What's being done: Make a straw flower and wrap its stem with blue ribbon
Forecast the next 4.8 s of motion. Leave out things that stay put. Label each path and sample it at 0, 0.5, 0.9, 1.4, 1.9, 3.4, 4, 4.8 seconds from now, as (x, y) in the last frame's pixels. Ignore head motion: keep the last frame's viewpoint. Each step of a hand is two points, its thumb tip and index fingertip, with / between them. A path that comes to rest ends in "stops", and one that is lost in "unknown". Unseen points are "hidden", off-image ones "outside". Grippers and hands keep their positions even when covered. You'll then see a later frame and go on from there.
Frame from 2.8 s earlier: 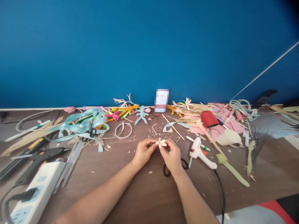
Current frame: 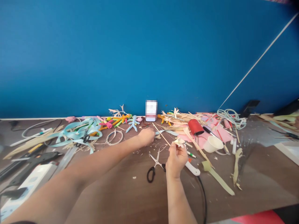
cream straw flower: (179, 143) (180, 141) (151, 128) (147, 135) (148, 140) (144, 142) (133, 141) (127, 137)
wire stem with light blue ribbon strip: (161, 132) (151, 113) (152, 132) (148, 142) (148, 144) (137, 131) stops
left hand: (152, 137)/(153, 138) (143, 108)/(144, 111) (145, 132)/(145, 134) (143, 141)/(144, 140) (144, 143)/(144, 142) (142, 147)/(144, 144) (135, 143)/(136, 143) (129, 137)/(130, 138)
right hand: (173, 143)/(173, 144) (173, 141)/(172, 139) (146, 132)/(147, 132) (144, 140)/(145, 141) (145, 143)/(146, 145) (142, 147)/(143, 149) (146, 145)/(147, 141) (143, 137)/(142, 137)

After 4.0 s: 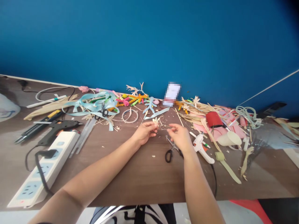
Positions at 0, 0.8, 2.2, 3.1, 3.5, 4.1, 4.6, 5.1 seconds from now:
cream straw flower: (156, 123) (149, 118) (151, 120) (153, 120) stops
left hand: (159, 125)/(159, 125) (151, 118)/(152, 119) (153, 121)/(153, 121) (155, 122)/(155, 125) (156, 123)/(156, 126) stops
right hand: (167, 129)/(167, 125) (165, 120)/(163, 120) (158, 127)/(155, 125) (159, 127)/(156, 126) (158, 128)/(156, 127) (159, 128)/(157, 131) stops

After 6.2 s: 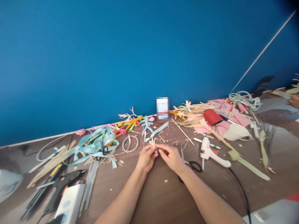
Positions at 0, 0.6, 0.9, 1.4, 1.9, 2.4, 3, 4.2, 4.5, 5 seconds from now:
cream straw flower: (153, 143) (152, 143) (151, 143) (152, 144) (158, 148) (149, 141) (155, 144) (157, 147) (156, 145) (158, 144)
left hand: (156, 146)/(156, 148) (156, 147)/(155, 149) (155, 147)/(154, 148) (156, 148)/(155, 149) (159, 151)/(159, 152) (154, 145)/(155, 147) (159, 149)/(159, 149) (161, 152)/(160, 153) (159, 150)/(159, 149) (162, 148)/(161, 150)
right hand: (161, 151)/(155, 146) (160, 152)/(154, 147) (160, 153)/(154, 147) (162, 151)/(155, 147) (164, 150)/(159, 152) (163, 150)/(158, 146) (159, 150)/(160, 154) (160, 152)/(163, 156) (159, 151)/(158, 154) (219, 158)/(217, 143)

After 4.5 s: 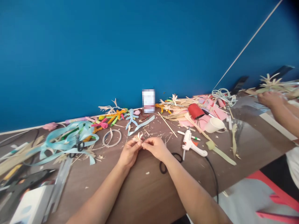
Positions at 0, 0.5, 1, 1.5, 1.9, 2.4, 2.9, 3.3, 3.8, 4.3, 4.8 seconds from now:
white hot glue gun: (190, 144) (190, 144) (193, 140) (167, 150) (160, 153) (158, 153) (158, 155) (159, 153) (161, 153) stops
right hand: (141, 145)/(140, 147) (197, 148)/(197, 135) (192, 147)/(195, 140) (168, 153)/(166, 157) (160, 158)/(161, 160) (159, 157)/(160, 158) (159, 159)/(161, 160) (159, 158)/(161, 160) (160, 158)/(161, 158) (162, 158)/(161, 160) (160, 156)/(159, 155)

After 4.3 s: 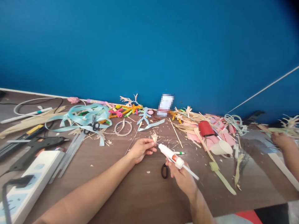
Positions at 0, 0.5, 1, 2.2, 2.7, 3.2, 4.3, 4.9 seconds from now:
white hot glue gun: (172, 157) (171, 156) (172, 157) (196, 155) (193, 157) (194, 159) stops
right hand: (169, 162)/(167, 164) (168, 160)/(165, 159) (169, 161)/(166, 161) (197, 161)/(198, 156) (196, 165)/(196, 158) (163, 148)/(160, 147) (157, 143)/(158, 144) (156, 143)/(157, 144)

